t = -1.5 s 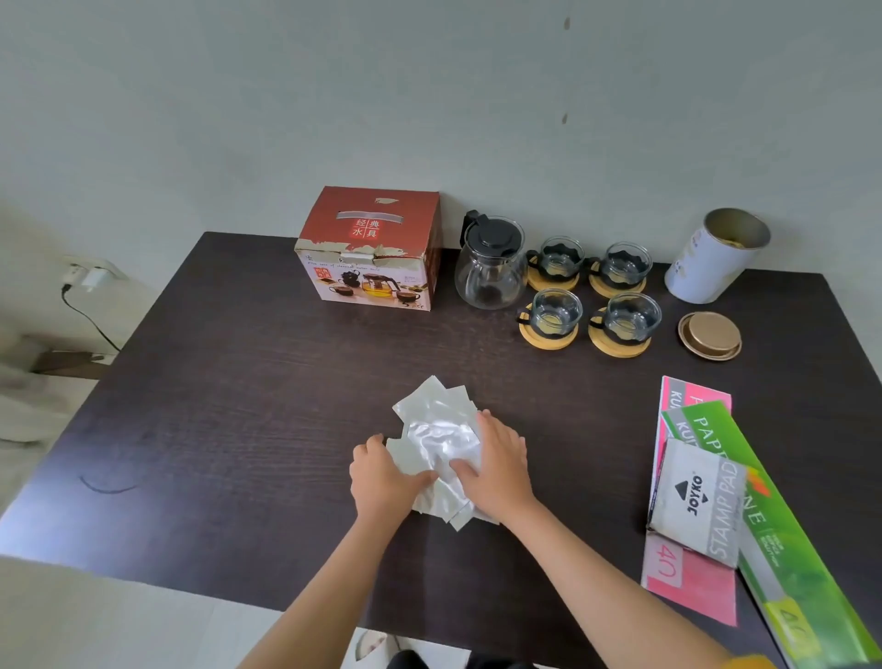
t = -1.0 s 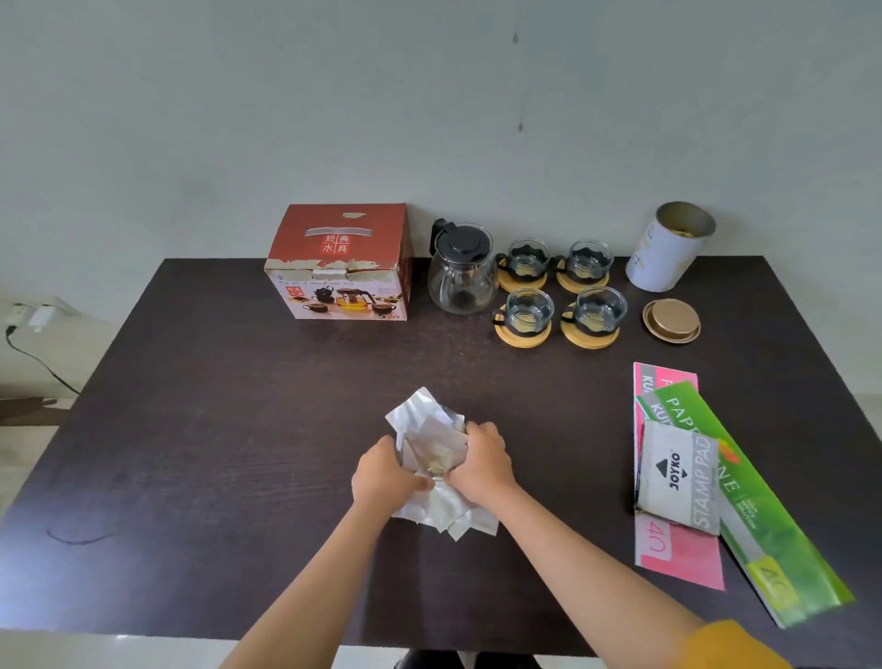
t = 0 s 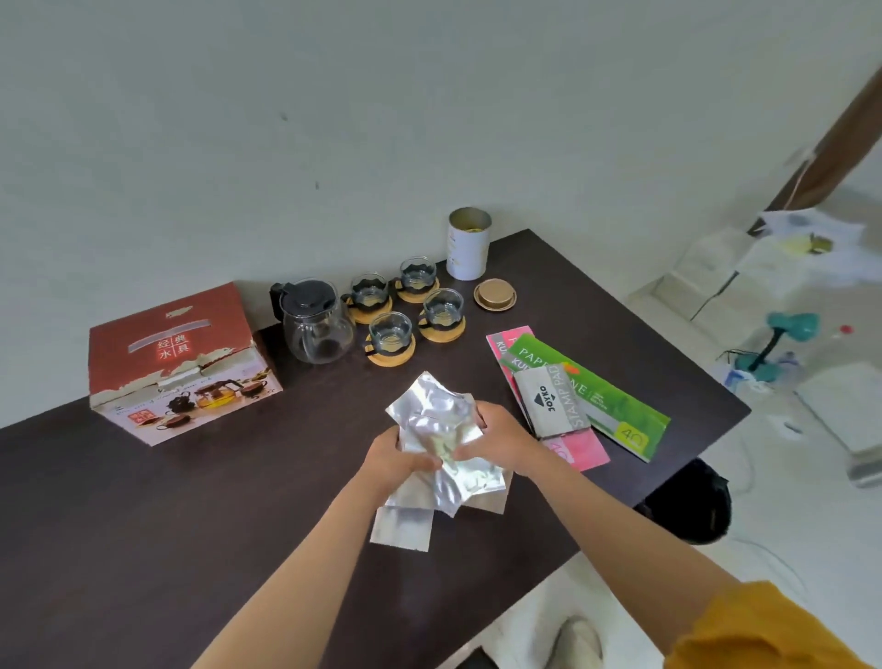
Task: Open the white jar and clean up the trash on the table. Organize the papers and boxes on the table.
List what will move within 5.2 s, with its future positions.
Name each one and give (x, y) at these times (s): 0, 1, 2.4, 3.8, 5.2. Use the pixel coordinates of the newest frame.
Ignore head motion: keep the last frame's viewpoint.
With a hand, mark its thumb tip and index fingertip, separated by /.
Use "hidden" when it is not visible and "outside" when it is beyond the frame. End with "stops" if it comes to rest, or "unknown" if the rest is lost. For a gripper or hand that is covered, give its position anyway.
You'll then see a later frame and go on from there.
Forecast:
bunch of silver foil wrappers: (441, 441) (766, 406) (719, 488) hidden hidden
single silver foil sachet: (402, 527) (402, 527) (402, 527) (402, 527) (612, 435)
left hand: (442, 463)/(428, 441) (771, 416)/(761, 404) (710, 475)/(686, 481) (517, 554)/(474, 577) (561, 504)/(497, 485)
right hand: (452, 461)/(465, 435) (791, 416)/(781, 408) (738, 490)/(735, 504) (584, 504)/(575, 512) (616, 444)/(611, 442)

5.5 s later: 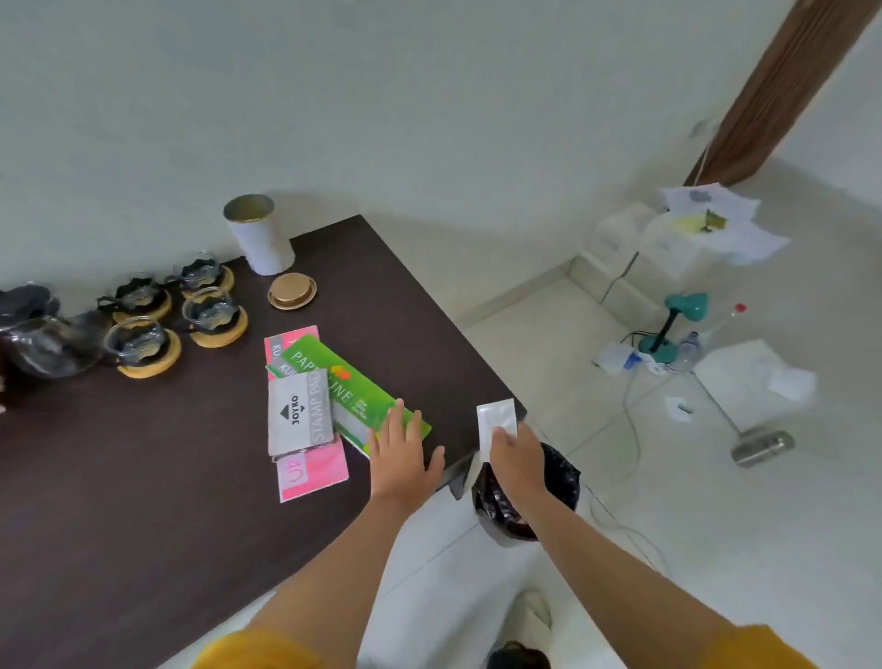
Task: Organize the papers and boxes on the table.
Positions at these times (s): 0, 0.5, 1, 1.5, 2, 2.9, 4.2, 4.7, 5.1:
single silver foil sachet: (496, 426) (573, 467) hidden hidden hidden hidden hidden hidden hidden
green Paperline receipt book: (347, 393) (347, 393) (347, 393) (347, 393) (347, 393) (340, 397) (312, 414) stops
grey Joyko stamp pad box: (299, 411) (299, 411) (299, 411) (299, 411) (299, 411) (299, 411) (287, 388) stops
left hand: (440, 450)/(417, 416) (513, 423)/(483, 382) (508, 426)/(479, 386) (510, 424)/(480, 384) (487, 399)/(475, 382) (325, 456)/(282, 443) (294, 467)/(280, 434) (291, 463)/(279, 428) (311, 501)/(292, 449)
right hand: (501, 434)/(499, 442) (571, 480)/(570, 484) (565, 482)/(570, 488) (548, 489)/(555, 494) (534, 419)/(528, 414) (356, 426)/(385, 405) (309, 448)/(341, 411) (321, 490)/(330, 437) (334, 488)/(342, 441)

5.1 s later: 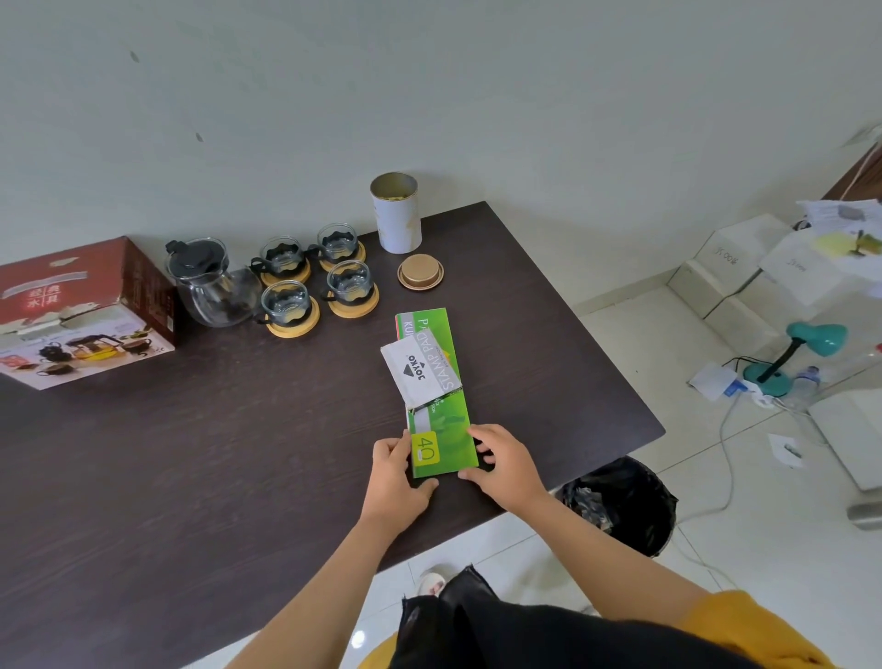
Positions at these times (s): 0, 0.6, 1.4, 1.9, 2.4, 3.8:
left hand: (438, 483)/(422, 430) (429, 476)/(421, 439) (421, 376)/(375, 362) (401, 323)/(397, 317) (400, 330)/(396, 328) (402, 386)/(404, 404)
right hand: (460, 475)/(467, 429) (461, 471)/(465, 429) (450, 337)/(458, 340) (439, 316)/(439, 301) (438, 322)/(435, 309) (469, 387)/(460, 368)

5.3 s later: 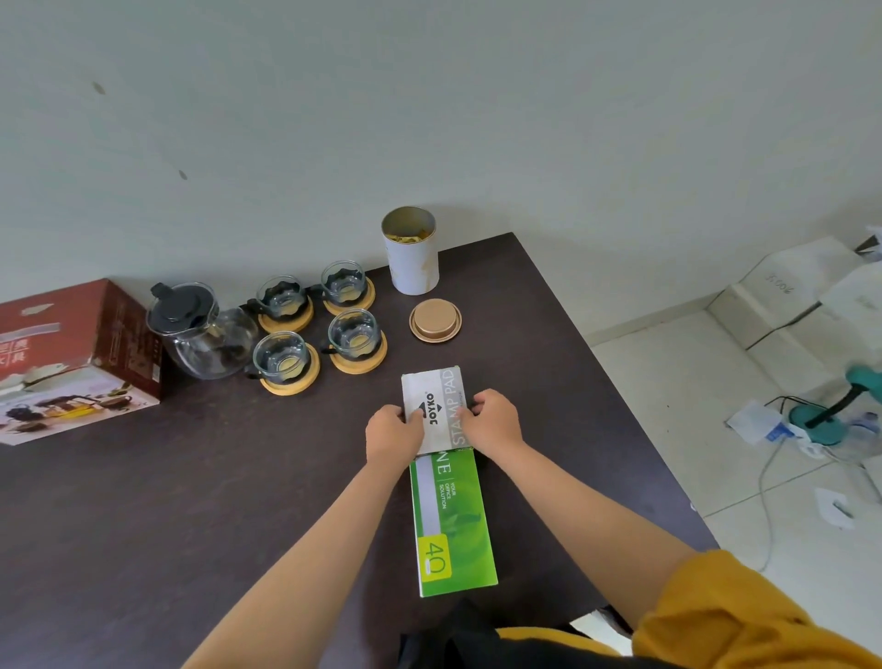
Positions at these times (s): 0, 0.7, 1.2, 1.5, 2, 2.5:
green Paperline receipt book: (448, 483) (454, 465) (525, 368) (518, 323) (506, 303) (507, 298)
grey Joyko stamp pad box: (436, 410) (444, 396) (512, 304) (500, 264) (484, 248) (487, 251)
left hand: (417, 410)/(411, 424) (418, 407)/(426, 411) (486, 317)/(493, 324) (475, 282)/(484, 287) (482, 274)/(460, 273) (528, 378)/(505, 345)
right hand: (462, 408)/(469, 409) (469, 404)/(459, 411) (527, 314)/(525, 321) (516, 276)/(514, 282) (503, 254)/(500, 262) (544, 362)/(542, 329)

